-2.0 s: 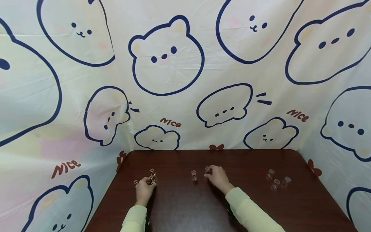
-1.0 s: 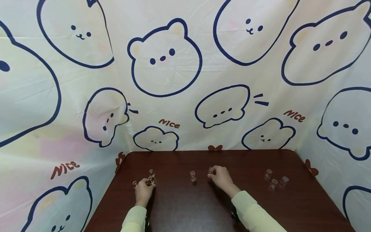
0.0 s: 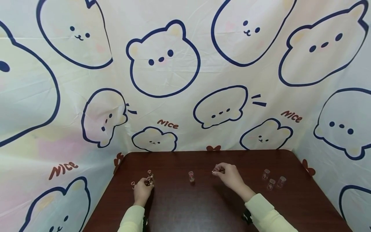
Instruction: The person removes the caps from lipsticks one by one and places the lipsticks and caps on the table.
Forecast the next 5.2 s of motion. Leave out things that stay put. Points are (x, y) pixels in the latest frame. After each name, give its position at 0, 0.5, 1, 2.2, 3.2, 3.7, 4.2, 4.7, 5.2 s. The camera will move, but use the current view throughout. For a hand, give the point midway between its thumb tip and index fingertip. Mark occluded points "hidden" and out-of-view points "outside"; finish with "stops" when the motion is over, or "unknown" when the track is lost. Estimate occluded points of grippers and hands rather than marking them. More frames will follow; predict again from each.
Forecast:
gold lipstick tube: (215, 171) (215, 171) (215, 168) (213, 158) (213, 155) (211, 155) (211, 153) (210, 154) (208, 155)
clear lipstick cap: (218, 168) (220, 167) (221, 164) (221, 157) (220, 155) (219, 154) stops
left hand: (147, 183) (147, 184) (147, 182) (145, 172) (172, 159) (184, 157) (194, 156) (200, 156) (203, 156)
right hand: (210, 172) (212, 170) (215, 166) (217, 157) (216, 155) (215, 154) stops

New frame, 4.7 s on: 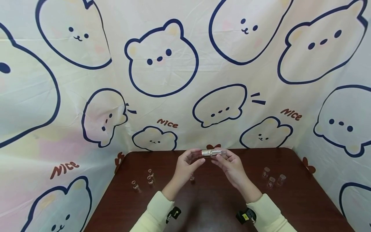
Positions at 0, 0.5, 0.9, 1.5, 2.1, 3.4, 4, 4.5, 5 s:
gold lipstick tube: (209, 153) (207, 154) (207, 154) (206, 155) (206, 155) (191, 154) (187, 156) (181, 157) (177, 158)
clear lipstick cap: (217, 152) (216, 153) (216, 153) (215, 154) (215, 153) (229, 151) (234, 152) (241, 155) (246, 157)
left hand: (199, 155) (202, 155) (203, 155) (202, 156) (200, 156) (186, 154) (183, 156) (177, 159) (172, 160)
right hand: (212, 152) (211, 153) (210, 154) (209, 154) (211, 153) (224, 152) (229, 152) (236, 155) (242, 156)

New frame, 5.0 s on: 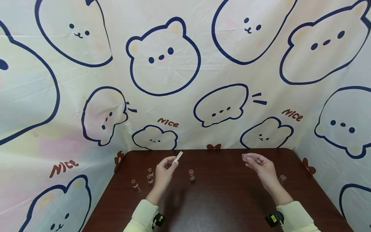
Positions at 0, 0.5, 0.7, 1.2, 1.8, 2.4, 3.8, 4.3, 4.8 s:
gold lipstick tube: (178, 158) (173, 158) (171, 160) (168, 163) (167, 165) (166, 167) (167, 169) stops
clear lipstick cap: (248, 157) (250, 158) (250, 159) (251, 165) (253, 169) (252, 171) (251, 174) stops
left hand: (173, 160) (169, 162) (168, 163) (166, 166) (164, 169) (163, 170) (164, 171) stops
right hand: (243, 156) (245, 157) (245, 158) (246, 164) (247, 170) (247, 173) (247, 177) stops

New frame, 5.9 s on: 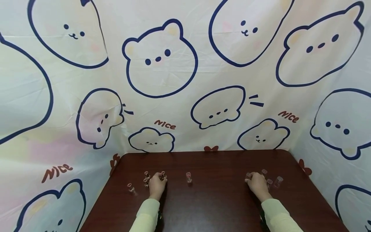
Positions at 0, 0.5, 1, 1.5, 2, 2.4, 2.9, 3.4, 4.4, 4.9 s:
clear lipstick cap: (188, 175) (188, 175) (188, 175) (188, 175) (188, 175) (188, 175) (188, 175) (188, 175) (191, 174) (196, 172)
right hand: (244, 178) (245, 179) (245, 170) (227, 165) (204, 171) (194, 174) (186, 177) (184, 179) (186, 179) (190, 176)

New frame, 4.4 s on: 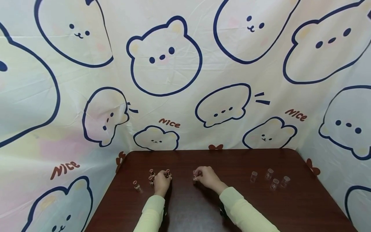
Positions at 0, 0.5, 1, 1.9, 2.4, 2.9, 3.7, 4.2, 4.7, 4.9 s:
gold lipstick tube: (195, 178) (200, 176) (201, 174) (204, 169) (209, 163) (209, 156) (209, 152) stops
clear lipstick cap: (195, 173) (201, 171) (205, 170) (211, 165) (216, 159) (217, 154) (218, 150) stops
left hand: (166, 176) (166, 176) (166, 176) (166, 171) (168, 166) (177, 160) (195, 156) (200, 154) stops
right hand: (190, 177) (195, 175) (198, 172) (205, 167) (211, 161) (213, 155) (212, 151) stops

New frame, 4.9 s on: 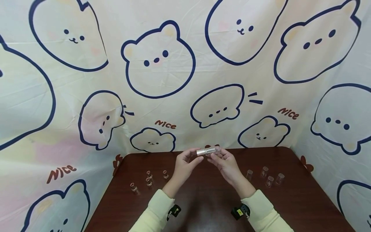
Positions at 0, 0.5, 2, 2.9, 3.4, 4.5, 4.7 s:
gold lipstick tube: (204, 152) (204, 153) (195, 154) (195, 158) (197, 161) (203, 169) (203, 170)
clear lipstick cap: (212, 150) (214, 151) (224, 147) (227, 153) (230, 155) (224, 169) (224, 172)
left hand: (198, 153) (199, 154) (189, 155) (190, 157) (193, 162) (199, 171) (200, 173)
right hand: (207, 151) (206, 152) (218, 148) (222, 153) (225, 156) (219, 170) (217, 172)

